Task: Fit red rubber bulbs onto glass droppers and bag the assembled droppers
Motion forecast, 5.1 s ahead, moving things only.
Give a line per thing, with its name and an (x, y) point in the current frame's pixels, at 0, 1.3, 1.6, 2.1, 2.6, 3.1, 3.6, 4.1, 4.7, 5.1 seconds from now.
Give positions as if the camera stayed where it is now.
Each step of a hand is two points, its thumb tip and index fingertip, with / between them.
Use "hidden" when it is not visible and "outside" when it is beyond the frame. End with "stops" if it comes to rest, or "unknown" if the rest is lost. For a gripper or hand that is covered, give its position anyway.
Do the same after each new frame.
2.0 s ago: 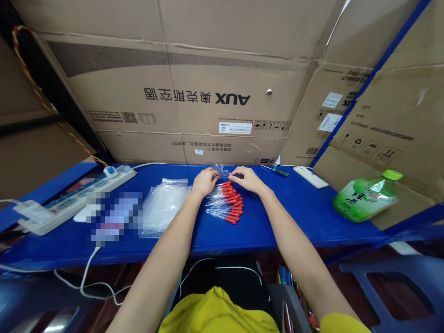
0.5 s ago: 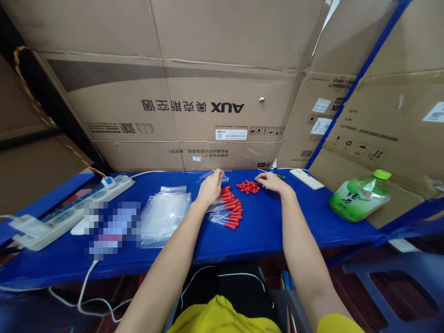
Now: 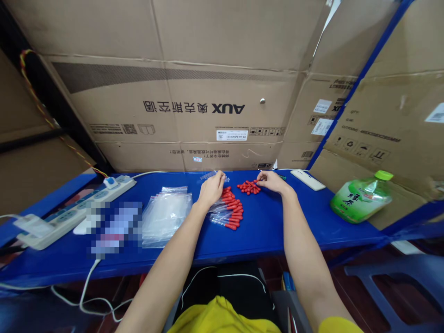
red rubber bulb: (258, 180) (230, 173) (230, 173) (231, 176) (234, 176) (232, 178) (232, 177) (233, 174) (233, 176) (230, 178)
right hand: (258, 184)/(257, 181) (230, 176)/(231, 172) (230, 174)/(230, 171) (230, 178)/(229, 176) (234, 176)/(232, 173) (233, 178)/(232, 177) (232, 177)/(232, 176) (234, 175)/(235, 173) (233, 176)/(234, 175) (231, 178)/(231, 176)

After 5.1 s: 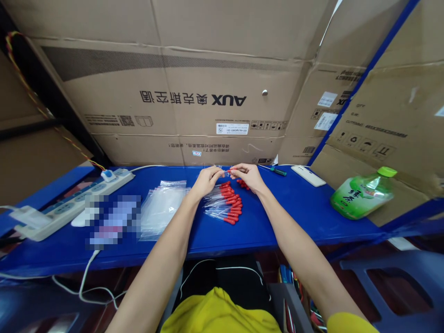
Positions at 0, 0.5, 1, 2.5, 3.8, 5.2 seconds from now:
clear glass dropper tube: (222, 172) (222, 173) (222, 172) (220, 175) (215, 187) hidden
red rubber bulb: (230, 172) (229, 173) (229, 172) (229, 174) (225, 184) hidden
left hand: (224, 171)/(224, 179) (225, 172)/(225, 179) (224, 171)/(222, 179) (225, 174)/(224, 181) (214, 181)/(217, 181) (222, 171)/(222, 175)
right hand: (230, 173)/(230, 171) (228, 175)/(228, 171) (231, 173)/(230, 169) (229, 175)/(228, 173) (234, 174)/(228, 171) (252, 182)/(253, 183)

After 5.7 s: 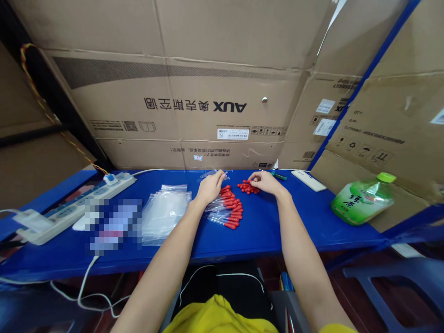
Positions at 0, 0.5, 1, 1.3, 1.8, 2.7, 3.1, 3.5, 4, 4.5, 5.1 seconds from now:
red rubber bulb: (250, 181) (233, 173) (232, 173) (232, 173) (231, 175) (231, 176) stops
right hand: (252, 184)/(249, 183) (233, 174)/(232, 173) (231, 174)/(230, 172) (232, 175)/(231, 173) (231, 176)/(231, 174) (233, 176)/(232, 174) (233, 178)/(233, 176) (231, 178)/(231, 177) stops

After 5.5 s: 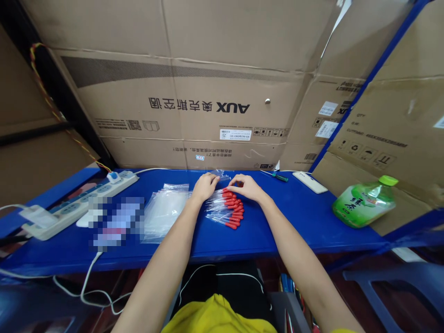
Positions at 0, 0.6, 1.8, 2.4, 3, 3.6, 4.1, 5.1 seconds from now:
red rubber bulb: hidden hidden hidden (256, 185) (251, 171) (233, 174) (232, 178) (233, 178)
left hand: (219, 177)/(220, 181) (218, 184)/(218, 186) (229, 180)/(231, 179) (224, 175)/(225, 179) (225, 174)/(225, 180) (229, 175)/(230, 182) (229, 179)/(230, 182) (228, 179)/(231, 183)
right hand: (227, 188)/(229, 189) (236, 179)/(232, 176) (231, 177)/(229, 176) (257, 186)/(254, 187) (251, 176)/(248, 173) (232, 176)/(232, 175) (231, 178)/(229, 179) (235, 178)/(235, 177)

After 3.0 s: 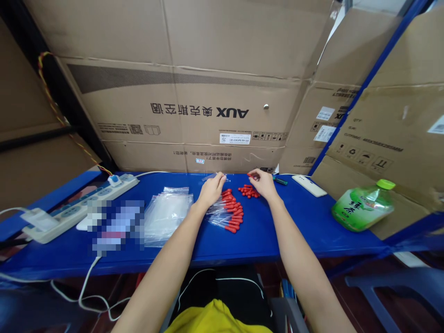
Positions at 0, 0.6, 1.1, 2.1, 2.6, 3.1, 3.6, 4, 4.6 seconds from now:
clear glass dropper tube: (221, 179) (223, 179) (222, 182) (223, 182) (222, 181) (223, 177) (214, 177) stops
red rubber bulb: (250, 175) (232, 177) (231, 181) (232, 181) (232, 179) (234, 176) (225, 179) (222, 180) (222, 181)
left hand: (225, 178)/(225, 183) (228, 179)/(230, 185) (228, 182)/(230, 185) (228, 182)/(230, 186) (227, 181)/(230, 183) (228, 178)/(229, 176) (196, 170)/(204, 177) (195, 169)/(197, 179) (197, 167)/(199, 180)
right hand: (251, 179)/(248, 176) (232, 179)/(231, 178) (231, 181)/(229, 182) (235, 181)/(235, 181) (234, 180)/(234, 180) (235, 179)/(235, 178) (224, 182)/(226, 180) (221, 185)/(222, 183) (221, 185)/(223, 184)

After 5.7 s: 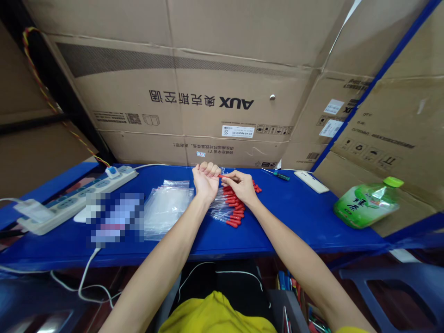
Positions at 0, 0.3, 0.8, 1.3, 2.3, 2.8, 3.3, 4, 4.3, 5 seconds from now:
clear glass dropper tube: (214, 175) (213, 174) (217, 187) (218, 189) hidden hidden hidden hidden hidden hidden
red rubber bulb: (223, 176) (223, 175) (228, 184) (228, 187) hidden hidden hidden hidden hidden hidden
red rubber bulb: hidden hidden hidden hidden hidden hidden hidden (247, 177) (240, 171) (236, 172)
left hand: (199, 160)/(202, 173) (197, 161)/(200, 173) (204, 165)/(207, 168) (219, 180)/(220, 180) (222, 170)/(221, 174) (222, 169)/(223, 173) (231, 175)/(231, 178) (230, 175)/(230, 177) (231, 174)/(231, 179) (233, 173)/(235, 179)
right hand: (222, 179)/(223, 179) (221, 179)/(223, 179) (229, 181)/(230, 183) (244, 168)/(241, 175) (235, 175)/(234, 172) (233, 176)/(232, 175) (244, 172)/(243, 171) (246, 177)/(248, 179) (239, 173)/(239, 172) (235, 175)/(237, 174)

